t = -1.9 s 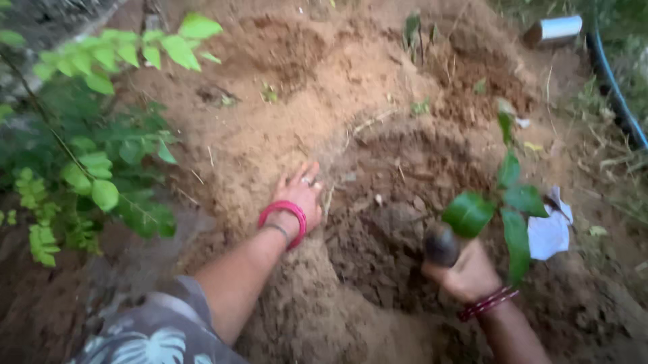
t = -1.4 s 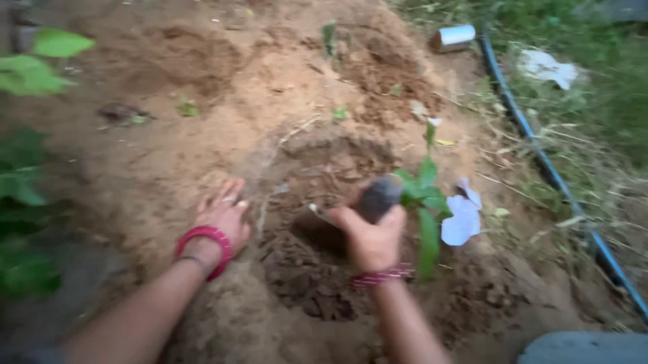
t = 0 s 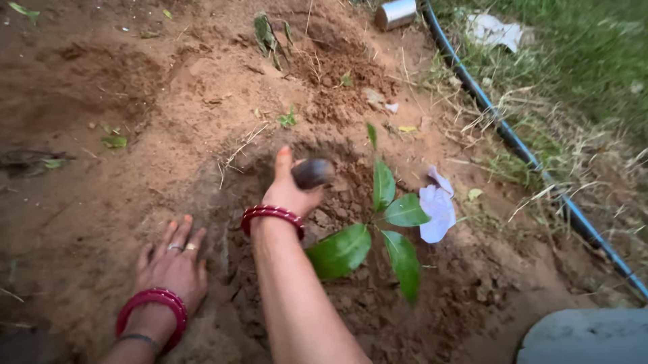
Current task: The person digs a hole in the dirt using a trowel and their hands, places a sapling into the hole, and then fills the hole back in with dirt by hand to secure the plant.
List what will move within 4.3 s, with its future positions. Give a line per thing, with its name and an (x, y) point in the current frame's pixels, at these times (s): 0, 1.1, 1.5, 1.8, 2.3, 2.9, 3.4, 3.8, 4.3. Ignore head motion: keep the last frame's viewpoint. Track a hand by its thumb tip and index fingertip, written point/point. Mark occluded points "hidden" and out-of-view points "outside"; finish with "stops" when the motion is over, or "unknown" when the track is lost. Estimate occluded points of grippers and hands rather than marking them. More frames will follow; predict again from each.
hand trowel with dark wooden handle: (307, 175) (247, 200) (246, 185) (265, 188) (270, 173) (235, 185) (241, 235) (230, 253) (229, 206)
left hand: (202, 264)/(199, 230) (217, 269)/(180, 225) (213, 267)/(177, 222) (209, 266)/(176, 220) (210, 265)/(177, 223) (211, 260)/(178, 222) (201, 258)/(179, 219) stops
right hand: (288, 152)/(300, 168) (242, 213)/(232, 196) (245, 198)/(244, 185) (259, 202)/(251, 180) (269, 181)/(263, 167) (234, 205)/(225, 187) (240, 247)/(233, 237) (226, 267)/(217, 255) (232, 220)/(217, 202)

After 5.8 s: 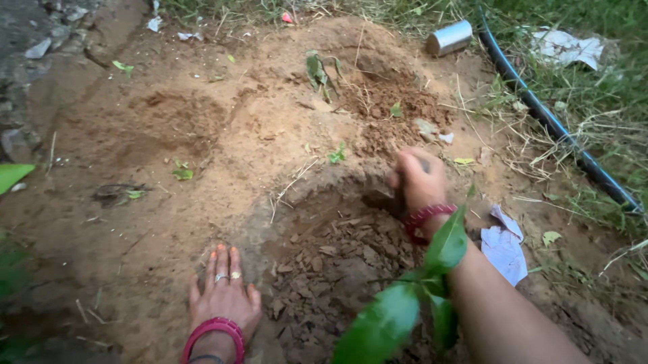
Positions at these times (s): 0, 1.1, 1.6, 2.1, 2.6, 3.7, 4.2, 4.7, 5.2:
hand trowel with dark wooden handle: (397, 197) (476, 226) (500, 280) (486, 305) (493, 311) (367, 222) (350, 219) (403, 213) (407, 206)
right hand: (402, 153)/(397, 163) (528, 183)/(529, 187) (564, 240)/(572, 246) (510, 270)/(530, 282) (470, 272)/(498, 278) (359, 200)/(365, 194) (338, 214)/(339, 202) (408, 179)/(415, 176) (415, 169)/(421, 161)

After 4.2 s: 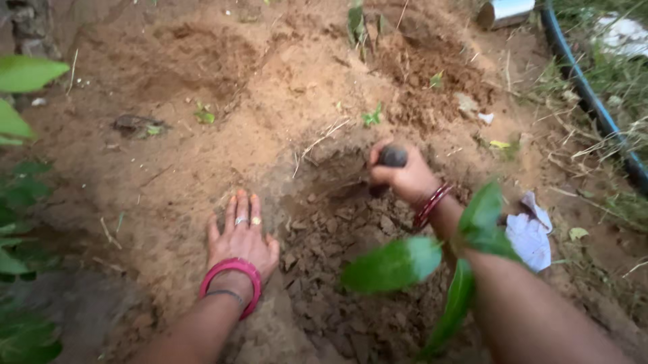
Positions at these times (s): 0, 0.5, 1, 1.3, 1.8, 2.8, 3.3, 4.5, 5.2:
hand trowel with dark wooden handle: (382, 177) (437, 177) (443, 171) (365, 175) (343, 163) (363, 154) (306, 180) (334, 197) (336, 196)
right hand: (370, 170)/(372, 158) (450, 143)/(457, 139) (459, 132)/(467, 124) (359, 187)/(359, 176) (323, 179)/(331, 165) (347, 140)/(354, 125) (302, 202)/(300, 183) (337, 209)/(333, 188) (330, 217)/(322, 196)

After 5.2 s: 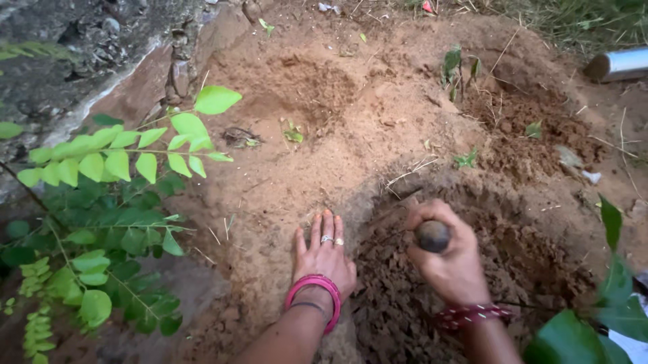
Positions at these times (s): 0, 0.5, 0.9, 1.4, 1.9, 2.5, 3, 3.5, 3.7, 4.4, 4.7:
hand trowel with dark wooden handle: (429, 235) (432, 237) (415, 259) (414, 288) (388, 295) (450, 278) (417, 313) (427, 290) (385, 301) (399, 270) (375, 301)
right hand: (419, 253)/(416, 232) (424, 253)/(417, 237) (402, 289)/(395, 268) (408, 315)/(401, 293) (389, 316)/(374, 293) (442, 297)/(431, 261) (413, 332)/(400, 315) (422, 319)/(416, 287) (383, 315)/(372, 295) (388, 295)/(384, 274) (369, 320)/(370, 297)

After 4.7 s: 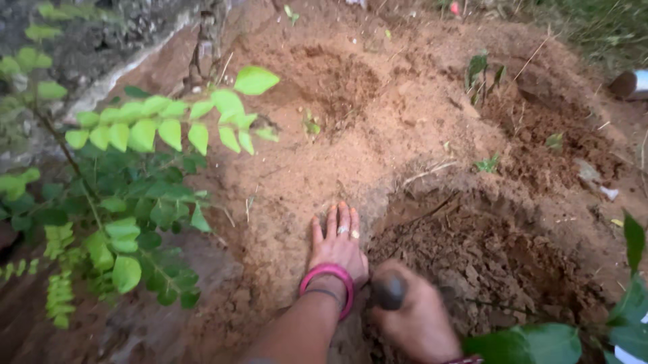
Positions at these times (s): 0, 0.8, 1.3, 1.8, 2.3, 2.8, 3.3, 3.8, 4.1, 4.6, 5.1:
hand trowel with dark wooden handle: (385, 293) (408, 337) (447, 299) (437, 299) (460, 338) (461, 255) (464, 206) (449, 195) (432, 218) (431, 240) (422, 264)
right hand: (378, 311)/(380, 289) (391, 323)/(411, 329) (467, 259)/(487, 270) (417, 293)/(436, 295) (461, 312)/(479, 313) (515, 225)/(537, 231) (476, 186)/(487, 172) (446, 204)/(447, 187) (425, 220)/(429, 203) (436, 242)/(439, 222) (405, 286)/(407, 265)

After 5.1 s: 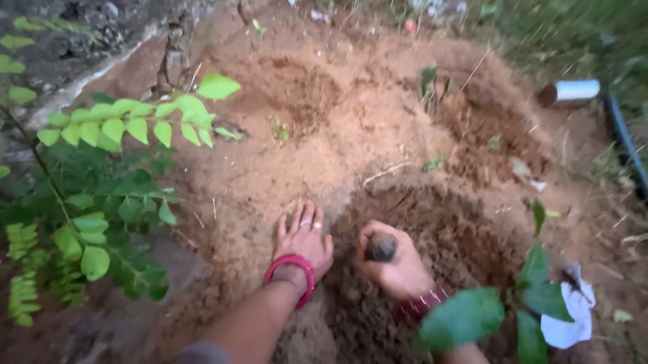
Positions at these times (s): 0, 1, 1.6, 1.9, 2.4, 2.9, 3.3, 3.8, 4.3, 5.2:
hand trowel with dark wooden handle: (377, 249) (375, 271) (349, 277) (309, 277) (359, 314) (385, 292) (378, 286) (383, 304) (334, 181) (279, 211)
left hand: (327, 234)/(316, 206) (312, 247)/(313, 238) (296, 241)/(301, 239) (286, 229)/(299, 232) (295, 233)/(302, 229) (302, 252)/(305, 245) (310, 272)/(314, 258) (306, 270)/(313, 260) (304, 262)/(304, 250) (338, 298)/(334, 287)
right hand: (363, 269)/(364, 250) (373, 276)/(376, 262) (350, 268)/(353, 253) (310, 282)/(311, 261) (373, 254)/(391, 259) (381, 254)/(396, 260) (378, 251)/(394, 254) (382, 266)/(400, 272) (466, 177)/(418, 172) (373, 344)/(392, 313)

